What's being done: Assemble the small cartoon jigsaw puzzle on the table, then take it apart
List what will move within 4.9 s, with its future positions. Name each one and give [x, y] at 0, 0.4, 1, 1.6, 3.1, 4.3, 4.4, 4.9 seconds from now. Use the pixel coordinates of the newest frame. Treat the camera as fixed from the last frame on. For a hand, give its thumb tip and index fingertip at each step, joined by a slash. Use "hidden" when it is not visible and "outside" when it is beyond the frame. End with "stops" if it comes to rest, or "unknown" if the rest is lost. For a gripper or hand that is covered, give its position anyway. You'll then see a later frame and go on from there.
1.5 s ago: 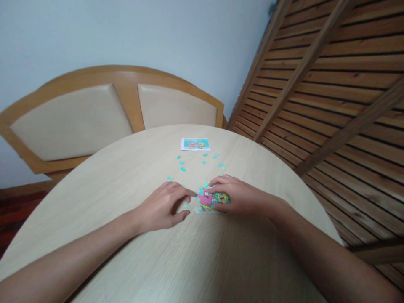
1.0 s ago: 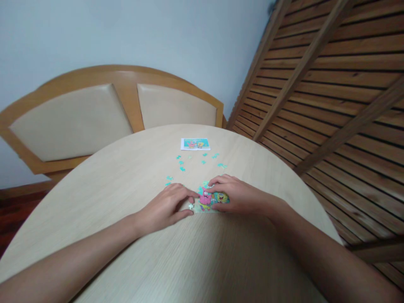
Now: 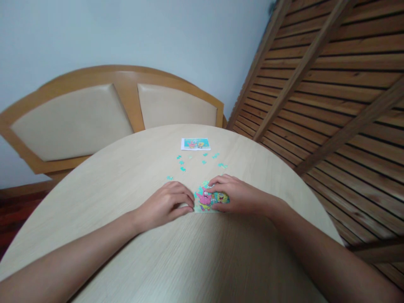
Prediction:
teal puzzle piece: hidden [178, 197] [180, 200] [183, 204] [192, 202] [184, 199] stops
left hand: [194, 209]/[194, 210] [179, 201]/[182, 194] [179, 198]/[181, 201] [182, 200]/[186, 205] [191, 200]/[194, 201] [169, 187]/[173, 184] [167, 187]/[172, 183] [174, 189]/[175, 190]

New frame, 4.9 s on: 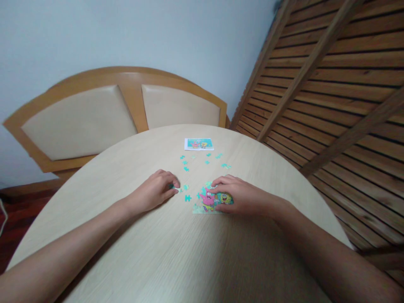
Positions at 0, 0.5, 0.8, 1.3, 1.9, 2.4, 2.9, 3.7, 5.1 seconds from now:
pale green and teal puzzle piece: [181, 190] [184, 195] [189, 200] [194, 200] hidden hidden hidden hidden hidden
left hand: [178, 189]/[178, 190] [183, 195]/[190, 196] [184, 200]/[184, 206] [191, 200]/[191, 205] [209, 213]/[213, 197] [204, 224]/[212, 210] [187, 205]/[194, 197] [189, 204]/[190, 206] [197, 217]/[198, 210]
right hand: [216, 209]/[208, 194] [217, 210]/[208, 194] [216, 209]/[208, 193] [213, 199]/[210, 190] [218, 193]/[214, 188] [239, 203]/[231, 205] [227, 195]/[220, 196] [202, 210]/[200, 213] [230, 205]/[231, 203]

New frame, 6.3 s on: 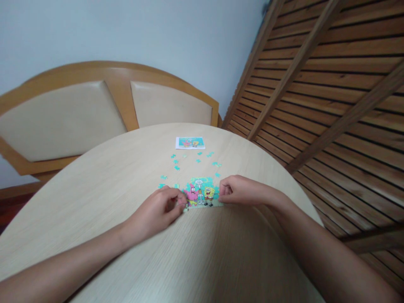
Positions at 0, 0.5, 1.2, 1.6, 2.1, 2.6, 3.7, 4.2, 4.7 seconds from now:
teal puzzle piece: hidden hidden hidden hidden hidden [175, 196] [181, 200] stops
left hand: [184, 204]/[184, 209] [175, 199]/[172, 203] [180, 201]/[180, 207] [180, 202]/[181, 205] [181, 207]/[183, 207] [176, 198]/[176, 194] [183, 194]/[185, 200] stops
right hand: [222, 201]/[224, 201] [204, 199]/[199, 188] [199, 215]/[188, 200] stops

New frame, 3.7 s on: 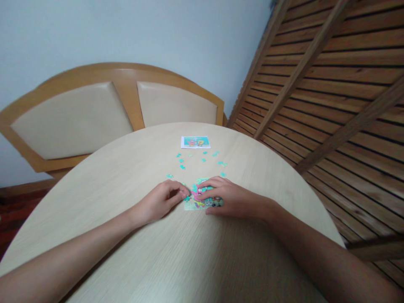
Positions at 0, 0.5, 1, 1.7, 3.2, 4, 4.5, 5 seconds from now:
left hand: [189, 193]/[191, 199] [188, 195]/[191, 197] [188, 196]/[189, 199] [170, 183]/[171, 175] [173, 180]/[179, 179] [174, 186]/[179, 179] [179, 186]/[183, 180] [180, 185]/[183, 179]
right hand: [206, 215]/[194, 200] [206, 215]/[195, 201] [206, 215]/[194, 200] [205, 214]/[196, 199] [206, 214]/[196, 198] [202, 211]/[197, 197] [185, 187]/[184, 181] [187, 181]/[187, 179]

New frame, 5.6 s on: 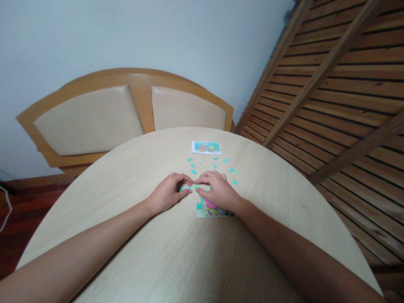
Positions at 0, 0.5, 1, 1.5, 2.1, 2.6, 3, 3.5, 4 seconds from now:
light turquoise puzzle piece: [194, 187] [195, 187] [196, 189] [201, 188] stops
left hand: [192, 190]/[193, 184] [191, 190]/[193, 184] [193, 190]/[195, 186] [197, 191]/[201, 189] [196, 188]/[202, 188] [196, 189]/[202, 189] [191, 185]/[194, 179] [180, 192]/[183, 189] [180, 193]/[185, 192]
right hand: [196, 189]/[193, 184] [197, 190]/[195, 186] [198, 190]/[197, 188] [206, 179]/[202, 182] [211, 199]/[206, 187] [211, 199]/[207, 187] [211, 198]/[207, 185] [237, 175]/[235, 168] [236, 175]/[232, 171]

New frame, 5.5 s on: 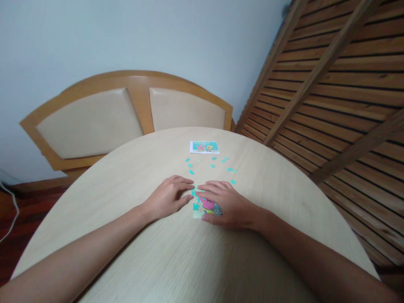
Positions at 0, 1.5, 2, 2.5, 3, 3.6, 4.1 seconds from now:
teal edge puzzle piece: [191, 173] [191, 173] [184, 181] [186, 183] [185, 185] stops
left hand: [193, 196]/[197, 189] [190, 191]/[197, 175] [184, 185]/[187, 177] [183, 184]/[186, 178] [182, 184]/[189, 185] [184, 187]/[188, 179] [187, 190]/[190, 180]

